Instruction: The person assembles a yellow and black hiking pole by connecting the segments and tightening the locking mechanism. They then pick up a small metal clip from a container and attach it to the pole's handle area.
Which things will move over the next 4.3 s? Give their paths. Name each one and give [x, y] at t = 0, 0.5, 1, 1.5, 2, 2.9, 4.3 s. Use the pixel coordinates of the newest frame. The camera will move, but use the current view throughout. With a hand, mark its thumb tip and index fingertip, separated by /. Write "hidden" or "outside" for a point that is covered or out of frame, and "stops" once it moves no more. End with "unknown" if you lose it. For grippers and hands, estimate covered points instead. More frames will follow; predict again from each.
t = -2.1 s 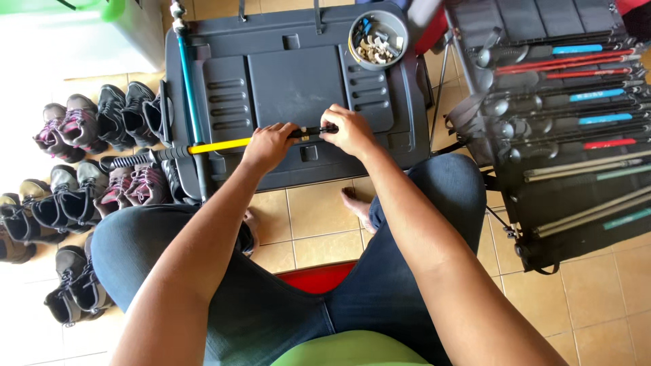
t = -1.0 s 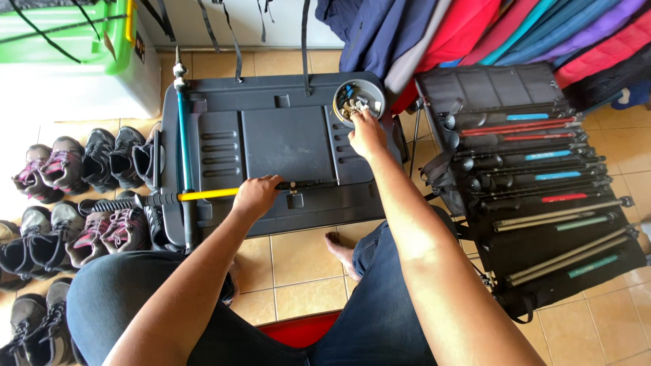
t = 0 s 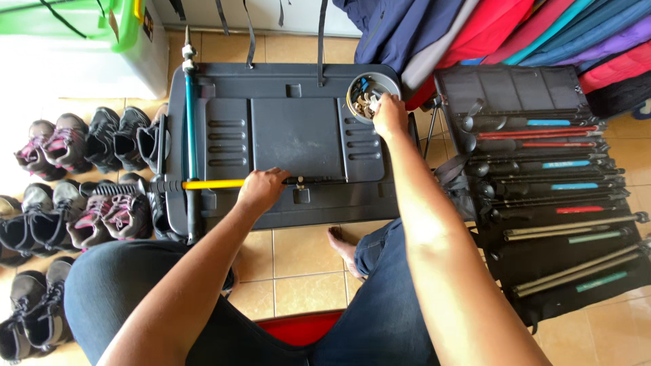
small whitish locking clip: [374, 104] [341, 158] [331, 163] [335, 160] [328, 172] [323, 175] [315, 180]
left hand: [284, 187]/[287, 180] [290, 187]/[294, 176] [288, 182]/[293, 170] stops
right hand: [380, 105]/[381, 105] [341, 156]/[337, 151] [325, 168]/[324, 159] [329, 163]/[327, 158] [327, 172]/[327, 169] [322, 172]/[327, 167] [321, 183]/[319, 171]

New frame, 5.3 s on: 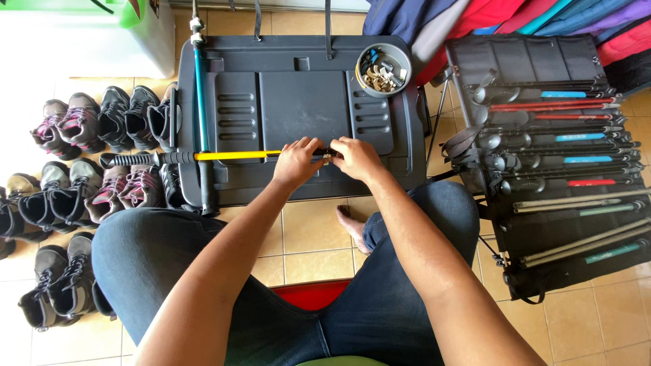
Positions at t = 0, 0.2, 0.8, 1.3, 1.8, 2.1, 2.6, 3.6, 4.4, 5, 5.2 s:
left hand: [324, 163]/[322, 147] [324, 165]/[322, 151] [324, 167]/[321, 154] [324, 167]/[322, 156] [323, 168]/[321, 158] [323, 168]/[321, 157] [324, 168]/[321, 157] [326, 163]/[323, 151] [325, 165]/[322, 153] [326, 164]/[318, 166] [326, 165]/[317, 168]
right hand: [330, 158]/[336, 154] [331, 162]/[334, 156] [385, 82]/[381, 83] [369, 74]/[366, 62] [370, 73]/[371, 67] [372, 74]/[373, 67] [371, 68]/[371, 67] [334, 150]/[331, 142] [329, 153]/[330, 147] stops

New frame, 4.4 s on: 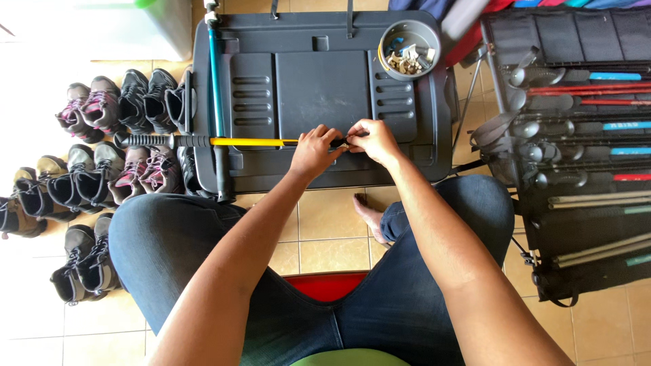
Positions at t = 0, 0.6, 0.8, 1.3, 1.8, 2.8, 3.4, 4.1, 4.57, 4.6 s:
left hand: [342, 151]/[339, 138] [343, 150]/[335, 152] [343, 151]/[334, 154] [343, 153]/[340, 139] [345, 153]/[336, 152] stops

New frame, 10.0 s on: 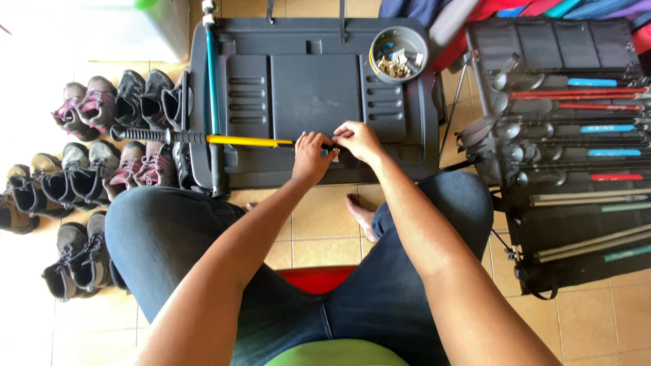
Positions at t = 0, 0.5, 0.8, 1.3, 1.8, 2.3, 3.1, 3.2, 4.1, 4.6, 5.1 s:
small whitish locking clip: [336, 155] [335, 155] [336, 156] [336, 156] [336, 157] [335, 156] [335, 156] [335, 155] [336, 156] [337, 149] [335, 124]
left hand: [338, 154]/[328, 145] [339, 155]/[329, 146] [339, 155]/[329, 147] [339, 156]/[330, 147] [339, 156]/[329, 147] [338, 155]/[329, 146] [337, 155]/[328, 146] [337, 154]/[328, 146] [337, 155]/[328, 146] [323, 151]/[326, 138] [325, 133]/[328, 114]

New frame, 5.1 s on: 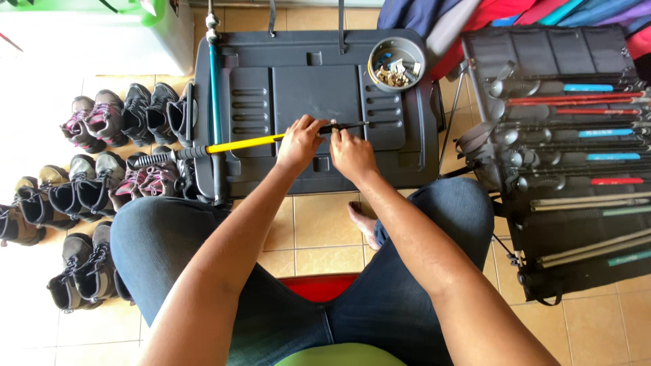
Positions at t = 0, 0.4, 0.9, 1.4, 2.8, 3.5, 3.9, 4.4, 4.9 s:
small whitish locking clip: [335, 130] [337, 128] [337, 127] [335, 129] [340, 141] stops
left hand: [326, 140]/[328, 121] [327, 137]/[331, 113] [328, 137]/[329, 121] [327, 136]/[328, 123] [326, 148]/[329, 130] [336, 148]/[330, 135] [337, 147]/[334, 135] [337, 149]/[336, 134] [330, 146]/[334, 129]
right hand: [333, 143]/[336, 138] [338, 130]/[329, 135] [336, 133]/[330, 136] [334, 135]/[332, 141] [340, 128]/[340, 126] [337, 132]/[340, 132] [338, 133]/[339, 133] [338, 134]/[339, 134] [339, 134]/[344, 132]

